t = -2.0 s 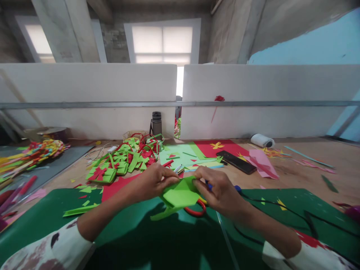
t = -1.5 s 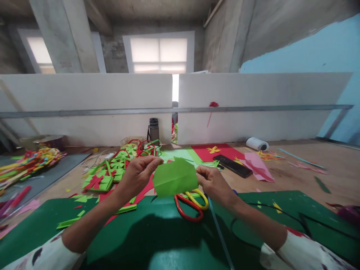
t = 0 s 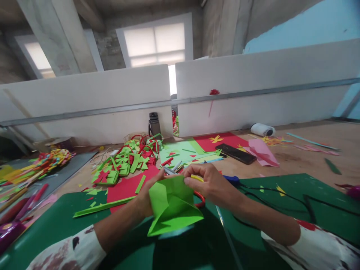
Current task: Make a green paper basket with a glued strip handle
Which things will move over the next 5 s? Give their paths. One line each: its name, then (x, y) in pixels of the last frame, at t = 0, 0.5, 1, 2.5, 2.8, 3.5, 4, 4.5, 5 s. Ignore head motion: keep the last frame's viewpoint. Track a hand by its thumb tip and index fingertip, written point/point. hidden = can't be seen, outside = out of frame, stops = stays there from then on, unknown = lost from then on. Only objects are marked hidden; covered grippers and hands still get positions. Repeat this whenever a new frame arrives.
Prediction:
green folded paper basket: (173, 204) (182, 192) (180, 195) (178, 196) (178, 196) (179, 199) (177, 199) (178, 198) (181, 203)
blue hot glue gun: (231, 180) (231, 180) (231, 180) (202, 180) (201, 183) (202, 184) (206, 170) (218, 174) (218, 181)
left hand: (169, 170)/(186, 180) (170, 177)/(182, 177) (169, 177)/(181, 179) (168, 175)/(178, 176) (169, 175)/(178, 177) (171, 177)/(181, 180) (173, 179)/(177, 185) (175, 181)/(173, 185) (178, 186)/(179, 187)
right hand: (185, 180)/(186, 185) (189, 171)/(192, 175) (195, 166)/(195, 169) (203, 195)/(200, 193) (203, 199)/(194, 190) (203, 201)/(196, 192) (209, 178)/(200, 163) (230, 181)/(218, 167) (188, 179)/(187, 180)

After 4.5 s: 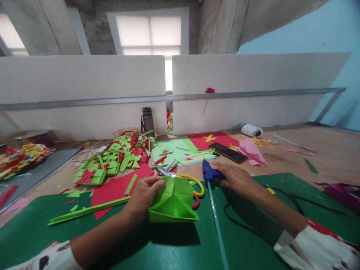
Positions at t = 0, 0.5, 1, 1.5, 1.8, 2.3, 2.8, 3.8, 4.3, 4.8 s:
green folded paper basket: (173, 200) (175, 206) (179, 207) (180, 214) (179, 220) (173, 226) (164, 222) (164, 243) (161, 211) (160, 206)
blue hot glue gun: (211, 173) (216, 182) (216, 182) (216, 182) (216, 182) (216, 182) (216, 182) (216, 182) (207, 175) (209, 171)
left hand: (170, 182)/(167, 186) (173, 188)/(174, 188) (173, 193)/(173, 200) (169, 199)/(177, 203) (172, 205)/(175, 216) (167, 203)/(165, 222) (157, 200)/(156, 208) (165, 220)/(168, 214) (158, 192)/(162, 191) (151, 188)/(159, 183)
right hand: (223, 180)/(211, 165) (184, 180)/(183, 180) (179, 189)/(180, 193) (184, 191)/(182, 201) (183, 193)/(180, 203) (175, 202)/(177, 209) (172, 206)/(174, 206) (170, 209)/(161, 200) (211, 174)/(207, 168) (218, 169)/(211, 164)

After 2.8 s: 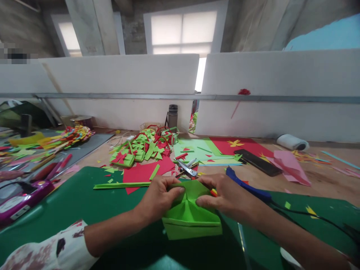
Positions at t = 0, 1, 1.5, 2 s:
green folded paper basket: (191, 211) (188, 229) (186, 202) (185, 197)
blue hot glue gun: (246, 186) (246, 186) (233, 180) (236, 177)
left hand: (185, 190)/(183, 197) (192, 209)/(193, 206) (185, 184)/(186, 185) (177, 179)/(185, 176)
right hand: (199, 199)/(201, 200) (195, 202)/(186, 192) (238, 181)/(233, 174) (247, 177)/(237, 171)

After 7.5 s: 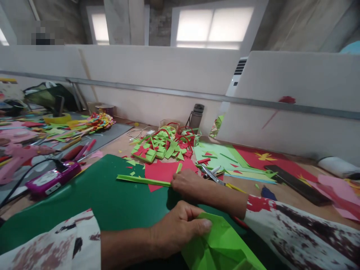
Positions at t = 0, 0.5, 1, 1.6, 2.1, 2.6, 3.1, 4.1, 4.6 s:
green folded paper basket: (218, 246) (222, 247) (221, 234) (234, 231) (238, 242) (242, 249) (240, 245) (240, 244) (242, 248)
long green paper strip: (145, 181) (145, 173) (280, 166) (342, 194) (334, 195) (345, 196) (311, 184) (312, 180) (320, 183)
left hand: (218, 227)/(217, 241) (217, 227)/(216, 237) (221, 211)/(215, 201) (237, 210)/(230, 193) (246, 218)/(245, 220) (243, 220)/(237, 220) (243, 220)/(236, 217) (245, 214)/(238, 217) (243, 215)/(240, 221)
right hand: (179, 188)/(178, 191) (180, 179)/(177, 182) (245, 195)/(246, 194) (259, 208)/(252, 202) (256, 220)/(250, 221) (254, 214)/(247, 210) (247, 206)/(237, 200) (243, 204)/(234, 201) (243, 211)/(231, 205)

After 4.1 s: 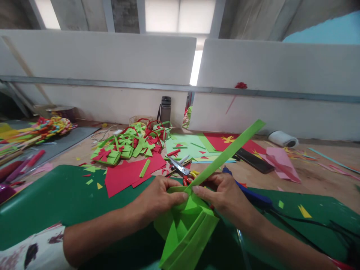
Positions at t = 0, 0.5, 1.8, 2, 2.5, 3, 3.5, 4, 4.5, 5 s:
green folded paper basket: (186, 228) (186, 232) (187, 239) (187, 240) (187, 242) (186, 244) (187, 243) (189, 239) stops
long green paper strip: (226, 154) (230, 156) (218, 157) (217, 157) (219, 158) (221, 158) (216, 156) (216, 154) (205, 160) (196, 169)
left hand: (192, 198)/(190, 201) (191, 199)/(191, 205) (188, 200)/(189, 202) (188, 200)/(189, 203) (188, 205)/(188, 205) (189, 207)/(189, 206) (187, 206)/(188, 206) (191, 210)/(190, 203) (191, 204)/(189, 203) (189, 201)/(189, 202)
right hand: (192, 188)/(186, 186) (190, 195)/(181, 191) (192, 203)/(186, 206) (191, 204)/(185, 207) (192, 205)/(184, 209) (191, 208)/(185, 212) (193, 207)/(187, 209) (191, 196)/(189, 205) (189, 193)/(191, 202) (189, 194)/(196, 204)

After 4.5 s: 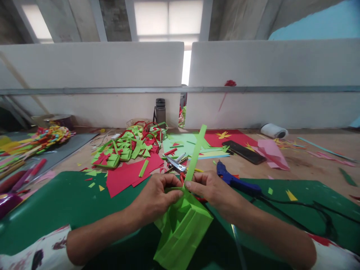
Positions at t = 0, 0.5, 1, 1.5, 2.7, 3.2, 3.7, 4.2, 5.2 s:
green folded paper basket: (183, 227) (184, 225) (183, 227) (183, 224) (197, 196) (197, 197) (196, 196) (199, 199) (197, 196)
long green paper strip: (196, 154) (188, 163) (177, 173) (176, 172) hidden hidden hidden hidden hidden
left hand: (184, 195)/(184, 194) (183, 192)/(183, 193) (182, 193)/(183, 195) (181, 192)/(186, 192) (196, 172)/(197, 181) (198, 169)/(199, 181) (194, 169)/(194, 182) (193, 175)/(199, 186) (195, 170)/(199, 182)
right hand: (182, 186)/(185, 193) (182, 185)/(190, 194) (188, 186)/(186, 195) (190, 189)/(191, 200) (199, 179)/(203, 183) (197, 179)/(205, 184) (199, 175)/(202, 185) (203, 181)/(207, 193) (203, 178)/(203, 182)

